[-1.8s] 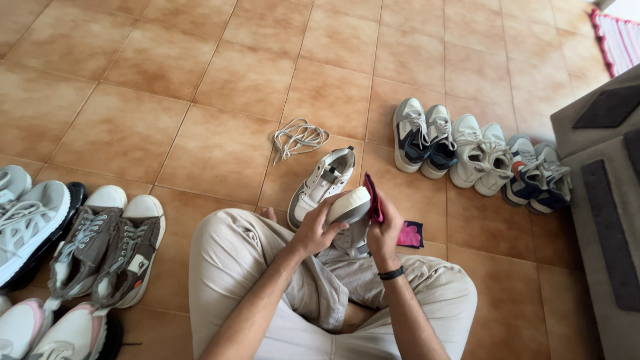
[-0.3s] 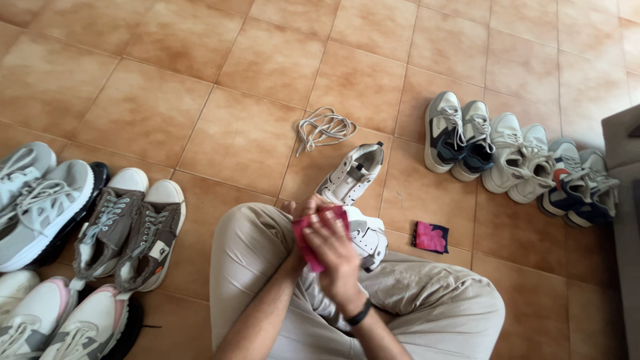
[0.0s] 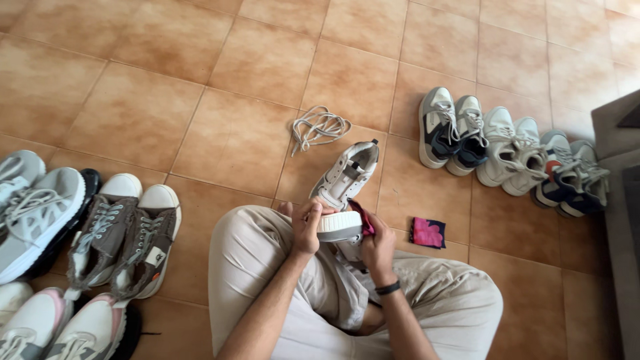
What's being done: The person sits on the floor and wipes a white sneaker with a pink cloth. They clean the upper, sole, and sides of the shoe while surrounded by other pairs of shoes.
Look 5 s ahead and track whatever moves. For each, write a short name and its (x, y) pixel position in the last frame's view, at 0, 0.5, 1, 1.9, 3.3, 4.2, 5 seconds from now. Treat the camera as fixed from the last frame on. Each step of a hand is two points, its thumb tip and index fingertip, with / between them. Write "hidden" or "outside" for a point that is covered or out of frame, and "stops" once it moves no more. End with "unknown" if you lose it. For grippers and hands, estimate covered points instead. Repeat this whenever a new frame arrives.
white and grey unlaced sneaker: (344, 234) (349, 233) (350, 232) (352, 230) (369, 234) (361, 230) (372, 236)
pink wiping cloth: (364, 220) (371, 226) (374, 229) (370, 228) (324, 236) (378, 228) (410, 227)
left hand: (318, 205)/(331, 214) (316, 202)/(330, 214) (313, 198)/(327, 212) (316, 197)/(328, 209) (321, 199)/(329, 213) (330, 202)/(334, 211) (336, 202)/(340, 208)
right hand: (369, 228)/(362, 204) (376, 238)/(372, 213) (384, 247)/(374, 217) (380, 249)/(373, 220) (331, 252)/(323, 225) (385, 243)/(374, 215) (417, 243)/(410, 217)

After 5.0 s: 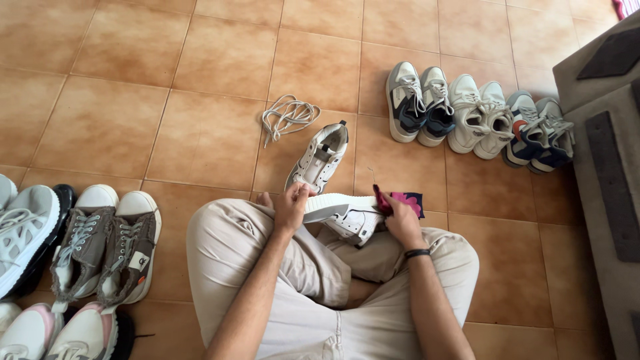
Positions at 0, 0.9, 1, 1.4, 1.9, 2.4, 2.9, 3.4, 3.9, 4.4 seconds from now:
white and grey unlaced sneaker: (345, 215) (369, 204) (372, 206) (348, 213) (348, 209) (348, 210) (340, 209) (338, 209) (335, 213) (330, 210)
pink wiping cloth: (383, 201) (421, 175) (433, 174) (360, 189) (360, 182) (352, 190) (339, 189) (337, 191) (336, 193) (356, 182)
left hand: (306, 186)/(311, 192) (329, 219)/(332, 192) (335, 222)/(335, 195) (347, 235)/(342, 187) (352, 234)/(344, 182) (353, 235)/(353, 181) (344, 234)/(346, 179) (343, 235)/(346, 182) (339, 240)/(342, 179) (314, 195)/(326, 176)
right hand: (391, 216)/(382, 192) (422, 184)/(420, 173) (428, 183)/(430, 167) (367, 204)/(356, 175) (358, 188)/(352, 173) (354, 202)/(345, 178) (340, 194)/(335, 180) (337, 196)/(330, 180) (336, 198)/(330, 183) (358, 192)/(356, 179)

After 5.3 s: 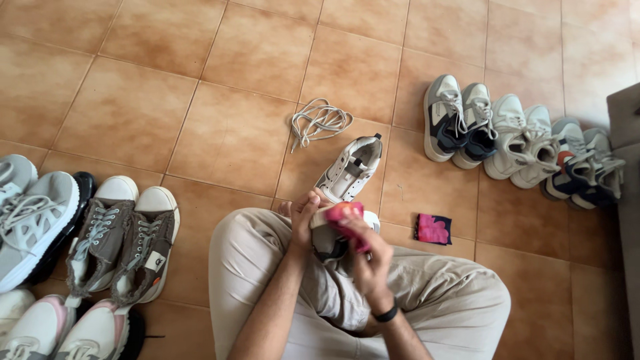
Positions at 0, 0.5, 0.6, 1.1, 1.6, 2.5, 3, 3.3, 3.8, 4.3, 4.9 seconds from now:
white and grey unlaced sneaker: (332, 232) (344, 229) (349, 232) (350, 235) (343, 235) (344, 231) (341, 232) (343, 239) (330, 232) (336, 224) (328, 227)
pink wiping cloth: (346, 220) (358, 216) (380, 217) (379, 217) (371, 220) (368, 215) (371, 218) (336, 232) (350, 233) (336, 243) (344, 235)
left hand: (315, 195)/(324, 206) (317, 193)/(330, 204) (319, 195)/(332, 205) (323, 196)/(337, 210) (316, 196)/(327, 209) (321, 195)/(336, 205) (315, 193)/(333, 199) stops
right hand: (354, 235)/(348, 223) (365, 234)/(361, 219) (381, 224)/(377, 213) (385, 231)/(377, 213) (373, 234)/(370, 220) (366, 232)/(364, 213) (370, 230)/(363, 228) (331, 264)/(327, 237) (344, 256)/(345, 232) (346, 252)/(335, 226) (348, 243)/(341, 221)

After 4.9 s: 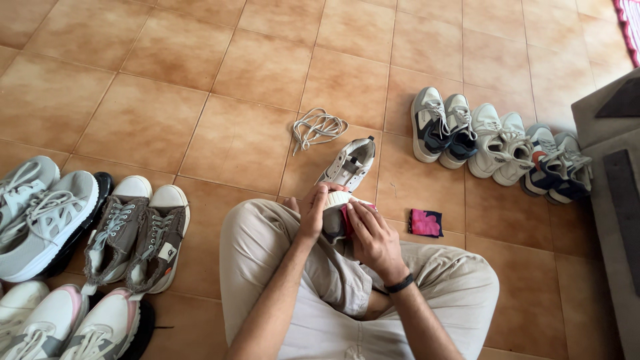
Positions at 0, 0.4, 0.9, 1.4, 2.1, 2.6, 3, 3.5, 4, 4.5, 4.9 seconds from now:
white and grey unlaced sneaker: (336, 215) (340, 204) (343, 210) (339, 204) (345, 205) (338, 199) (345, 203) (356, 215) (346, 203) (352, 220) (352, 207)
pink wiping cloth: (352, 217) (362, 203) (359, 207) (356, 196) (371, 201) (352, 191) (364, 197) (388, 199) (374, 204) (342, 198) (356, 208)
left hand: (322, 187)/(338, 189) (358, 230)/(334, 175) (345, 225)/(339, 180) (345, 218)/(329, 177) (347, 208)/(331, 172) (342, 208)/(328, 174) (346, 212)/(330, 175) (348, 211)/(331, 180) (355, 217)/(323, 180) (358, 220)/(333, 177) (356, 217)/(339, 176)
right hand: (356, 225)/(350, 203) (364, 213)/(362, 185) (355, 216)/(357, 191) (359, 204)/(355, 182) (371, 197)/(367, 187) (352, 206)/(350, 180) (363, 203)/(366, 191) (397, 198)/(388, 192) (372, 206)/(373, 196) (350, 215)/(341, 186) (368, 218)/(351, 203)

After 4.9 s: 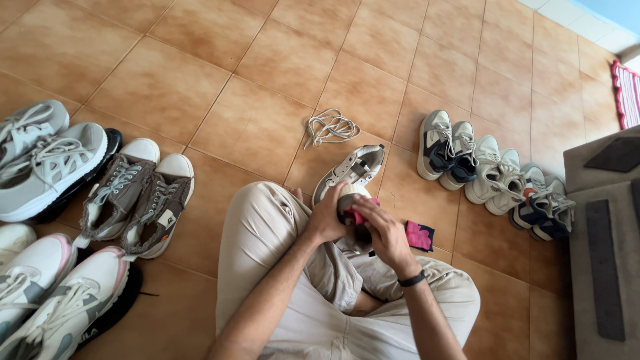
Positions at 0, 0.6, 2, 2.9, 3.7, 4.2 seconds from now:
white and grey unlaced sneaker: (353, 210) (359, 209) (377, 225) (390, 222) (372, 248) (346, 230)
pink wiping cloth: (360, 210) (383, 218) (408, 224) (396, 233) (387, 224) (401, 236)
left hand: (355, 220)/(346, 178) (362, 216)/(350, 177) (381, 215)/(398, 198) (383, 206)/(392, 200) (377, 212)/(386, 219) (338, 199)/(348, 202)
right hand: (370, 222)/(356, 205) (392, 219)/(386, 206) (419, 223)/(417, 214) (402, 234)/(400, 226) (390, 228)/(383, 219) (392, 236)/(390, 231)

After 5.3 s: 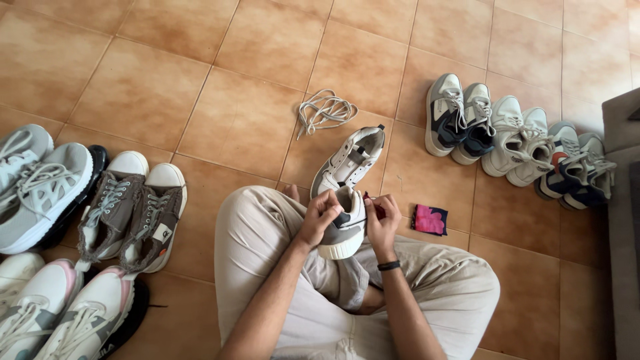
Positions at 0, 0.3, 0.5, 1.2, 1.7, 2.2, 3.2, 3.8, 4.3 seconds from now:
white and grey unlaced sneaker: (344, 224) (343, 225) (346, 223) (350, 219) (355, 221) (363, 220) (388, 210) (387, 208) (384, 203)
pink wiping cloth: (374, 206) (350, 211) (375, 201) (376, 208) (389, 217) (398, 224) (439, 216) (436, 208) (384, 210)
left hand: (340, 206)/(336, 210) (338, 205)/(334, 209) (340, 208)/(336, 211) (338, 200)/(337, 204) (341, 201)/(341, 204) (369, 218)/(340, 219) (378, 238)/(369, 214) (384, 205)/(390, 207) (370, 202)/(379, 204)
right hand: (366, 196)/(371, 202) (348, 218)/(353, 218) (366, 192)/(369, 194) (376, 208)/(378, 216) (393, 212)/(393, 216) (389, 219)/(396, 211) (442, 212)/(448, 208) (438, 212)/(444, 200) (396, 222)/(386, 202)

